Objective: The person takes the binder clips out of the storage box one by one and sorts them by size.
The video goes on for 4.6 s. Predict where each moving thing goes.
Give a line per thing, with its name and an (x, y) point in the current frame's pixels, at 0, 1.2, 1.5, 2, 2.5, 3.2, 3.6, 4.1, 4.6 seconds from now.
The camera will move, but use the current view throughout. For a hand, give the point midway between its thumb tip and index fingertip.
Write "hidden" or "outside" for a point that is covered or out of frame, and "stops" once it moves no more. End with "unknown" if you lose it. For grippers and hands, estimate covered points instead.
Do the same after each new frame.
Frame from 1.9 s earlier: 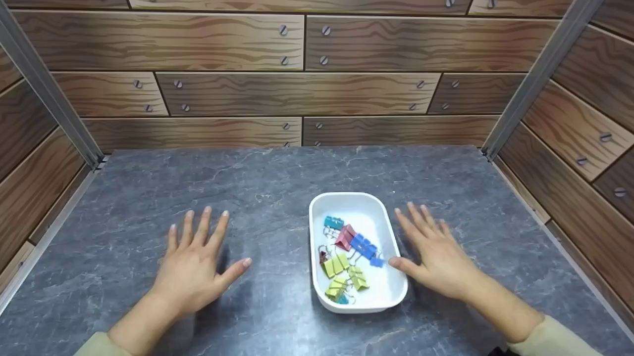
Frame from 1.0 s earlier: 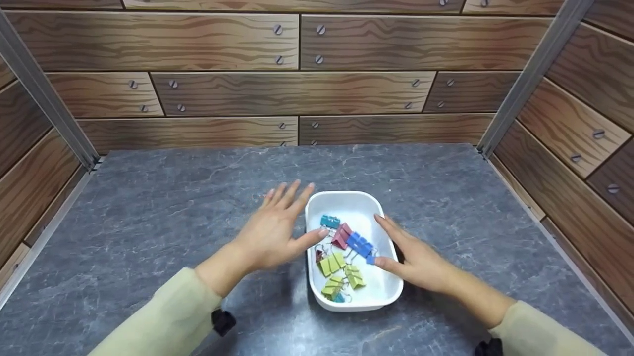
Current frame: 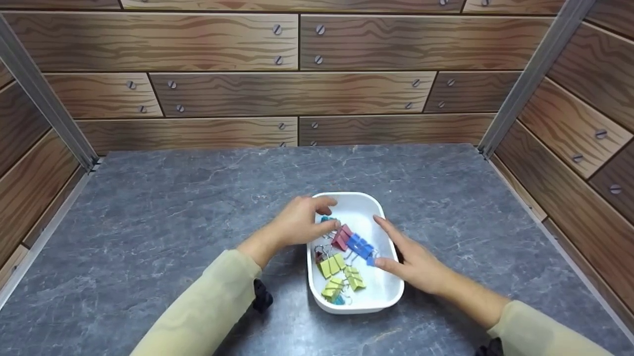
large pink binder clip: (342, 237) (341, 236) (343, 233) (338, 230) (326, 216) (275, 215) (263, 222) (267, 226) (276, 224)
left hand: (347, 217) (348, 225) (349, 219) (351, 212) (335, 198) (286, 197) (275, 205) (278, 209) (287, 206)

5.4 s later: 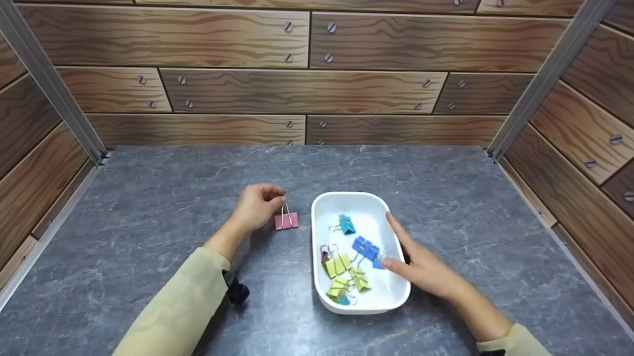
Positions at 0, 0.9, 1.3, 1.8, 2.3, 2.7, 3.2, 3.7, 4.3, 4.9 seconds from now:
large blue binder clip: (366, 248) (366, 248) (366, 248) (366, 248) (370, 252) (370, 251) (359, 248) (359, 232) (303, 199) (260, 200)
left hand: (296, 201) (345, 211) (369, 237) (372, 249) (371, 253) (372, 252) (374, 240) (371, 221) (316, 182) (272, 182)

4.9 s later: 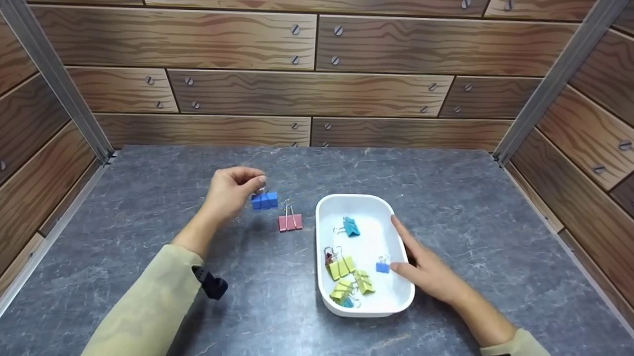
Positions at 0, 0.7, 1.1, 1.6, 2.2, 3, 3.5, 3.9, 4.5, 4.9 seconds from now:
large blue binder clip: (265, 201) (261, 214) (261, 220) stops
left hand: (277, 183) (273, 197) (273, 203) (275, 206) (274, 207) (273, 207) (260, 199) (270, 179) (347, 228) (355, 241)

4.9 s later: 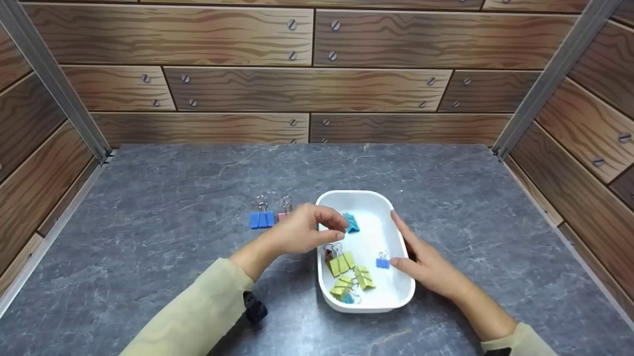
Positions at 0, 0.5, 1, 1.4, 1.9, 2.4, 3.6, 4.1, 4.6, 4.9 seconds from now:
large yellow binder clip: (341, 264) (341, 264) (341, 264) (342, 264) (342, 265) (344, 265) (346, 244) (327, 221) (278, 208) (253, 209)
left hand: (354, 237) (353, 243) (351, 248) (352, 251) (354, 251) (356, 249) (360, 230) (340, 207) (290, 193) (264, 194)

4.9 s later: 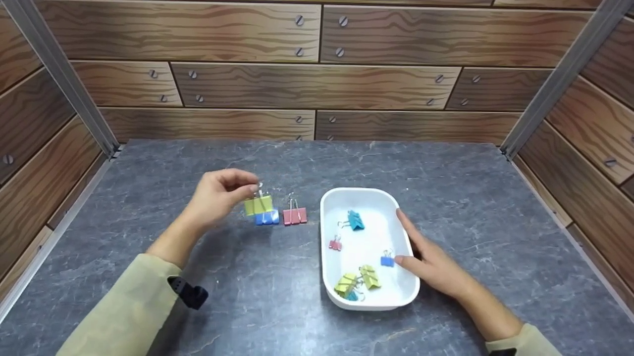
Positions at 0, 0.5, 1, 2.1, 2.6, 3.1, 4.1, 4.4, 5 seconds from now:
large yellow binder clip: (259, 205) (238, 208) (237, 214) stops
left hand: (269, 190) (249, 195) (248, 200) (251, 202) (247, 200) (250, 189) (347, 227) (367, 243) (372, 264)

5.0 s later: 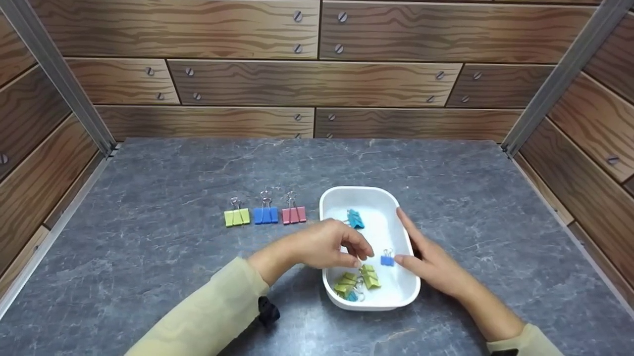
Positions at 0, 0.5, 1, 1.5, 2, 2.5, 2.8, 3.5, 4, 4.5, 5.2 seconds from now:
medium yellow binder clip: (369, 277) (369, 277) (371, 279) (372, 279) (367, 276) (367, 272) (368, 269) (353, 249) (310, 224) (256, 207) (244, 224)
left hand: (372, 264) (371, 270) (369, 275) (371, 276) (375, 269) (378, 266) (380, 261) (367, 237) (324, 211) (271, 195) (259, 211)

